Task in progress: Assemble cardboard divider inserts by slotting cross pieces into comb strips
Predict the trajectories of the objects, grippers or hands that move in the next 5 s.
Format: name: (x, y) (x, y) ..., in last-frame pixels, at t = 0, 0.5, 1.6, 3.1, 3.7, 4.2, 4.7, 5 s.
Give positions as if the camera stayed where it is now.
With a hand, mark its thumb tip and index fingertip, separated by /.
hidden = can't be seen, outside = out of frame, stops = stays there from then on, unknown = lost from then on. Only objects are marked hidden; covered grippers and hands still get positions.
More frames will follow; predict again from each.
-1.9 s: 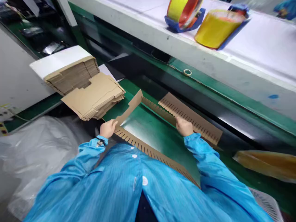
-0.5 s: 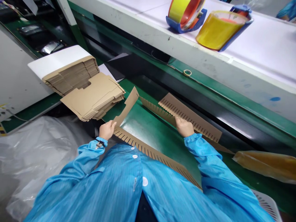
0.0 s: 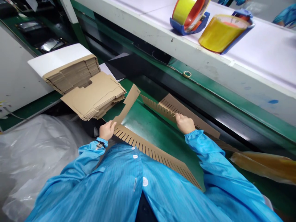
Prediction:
slotted cardboard comb strip: (174, 117) (173, 116) (170, 120) (172, 123) stops
slotted cardboard comb strip: (155, 154) (155, 155) (155, 160) (124, 134) stops
notched cardboard cross piece: (93, 96) (93, 96) (93, 96) (93, 96) (93, 96) (99, 95) (113, 96) (131, 97)
left hand: (114, 123)/(113, 122) (114, 123)/(114, 122) (116, 121)/(113, 123) (118, 121)/(119, 117) (120, 120)/(120, 112) (79, 98)/(70, 94) unknown
right hand: (178, 119)/(175, 115) (178, 118)/(174, 115) (175, 120)/(171, 117) (181, 155)/(182, 151) (191, 148)/(192, 145) (139, 142)/(140, 140) (117, 122)/(121, 113) (133, 120)/(146, 112)

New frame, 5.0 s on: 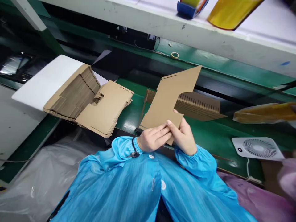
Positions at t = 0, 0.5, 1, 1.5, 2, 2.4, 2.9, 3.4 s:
notched cardboard cross piece: (166, 100) (159, 106) (153, 102) (150, 102) (147, 103) (147, 104) (147, 107) (147, 105)
left hand: (166, 141)/(172, 137) (143, 132)/(144, 129) (141, 130)/(144, 130) (141, 130)/(144, 130) (141, 130)/(144, 130) (141, 131)/(144, 131) (140, 130)/(143, 131) (99, 123)/(74, 118)
right hand: (167, 121)/(170, 107) (169, 114)/(168, 111) (164, 112)/(164, 110) (158, 114)/(157, 111) (151, 117)/(150, 114) (146, 121)/(148, 119) (145, 112)/(150, 112) (145, 115)/(152, 118)

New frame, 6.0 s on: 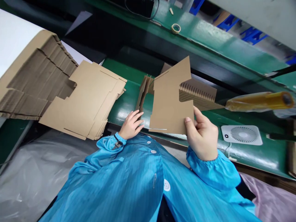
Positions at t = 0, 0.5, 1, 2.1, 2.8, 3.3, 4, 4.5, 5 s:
notched cardboard cross piece: (168, 101) (162, 97) (158, 96) (153, 96) (151, 97) (150, 98) (148, 98) (149, 94) (149, 94)
left hand: (144, 125)/(144, 123) (143, 126)/(144, 124) (143, 125)/(143, 127) (140, 126)/(142, 127) (140, 127)/(142, 128) (140, 127)/(142, 128) (139, 129)/(142, 125) (102, 129)/(101, 125) unknown
right hand: (186, 119)/(187, 106) (177, 118)/(183, 101) (167, 115)/(172, 96) (153, 119)/(156, 99) (149, 124)/(154, 108) (147, 122)/(152, 108) (145, 108)/(145, 102) (154, 102)/(147, 88) (147, 105)/(148, 91)

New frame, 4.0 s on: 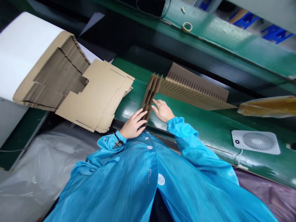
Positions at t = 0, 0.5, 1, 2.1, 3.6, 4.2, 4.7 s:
notched cardboard cross piece: (95, 96) (95, 96) hidden (190, 96) (167, 95) (166, 95) (161, 96)
left hand: (144, 126)/(147, 123) (109, 123)/(109, 119) unknown
right hand: (151, 106)/(151, 101) (160, 101)/(154, 87) (153, 103)/(155, 90) (196, 120)/(194, 114) (167, 116)/(165, 109) (163, 117)/(162, 109) (153, 123)/(152, 112)

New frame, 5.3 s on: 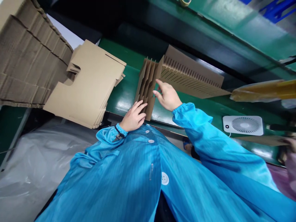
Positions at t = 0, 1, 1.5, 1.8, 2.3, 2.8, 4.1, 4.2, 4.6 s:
notched cardboard cross piece: (89, 84) (89, 84) (89, 84) (89, 84) (89, 84) (89, 84) (135, 75) (163, 86) (183, 86)
left hand: (144, 117)/(145, 118) (140, 118)/(143, 118) (139, 117)/(143, 118) (140, 117)/(143, 118) (140, 119)/(142, 118) (86, 114)/(65, 109) (113, 133)/(110, 138) (160, 137)/(174, 136) (157, 116)/(161, 109)
right hand: (151, 91)/(154, 84) (150, 94)/(149, 85) (147, 103)/(144, 91) (144, 108)/(142, 95) (144, 105)/(142, 93) (149, 109)/(148, 92) (168, 130)/(160, 106) unknown

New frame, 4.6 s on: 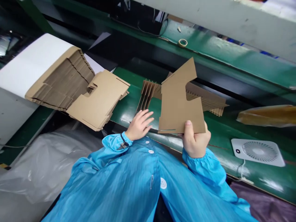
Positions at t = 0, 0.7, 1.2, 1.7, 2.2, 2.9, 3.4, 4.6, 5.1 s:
notched cardboard cross piece: (176, 103) (170, 100) (168, 98) (163, 95) (160, 97) (155, 99) (154, 99) (154, 98) (154, 101)
left hand: (152, 127)/(156, 121) (146, 127)/(147, 126) stops
right hand: (186, 121)/(185, 116) (179, 117)/(183, 106) (174, 115)/(179, 103) (165, 113)/(172, 97) (162, 114)/(168, 100) (149, 122)/(157, 110) (151, 122)/(156, 111) (150, 125)/(157, 112) (150, 120)/(157, 111)

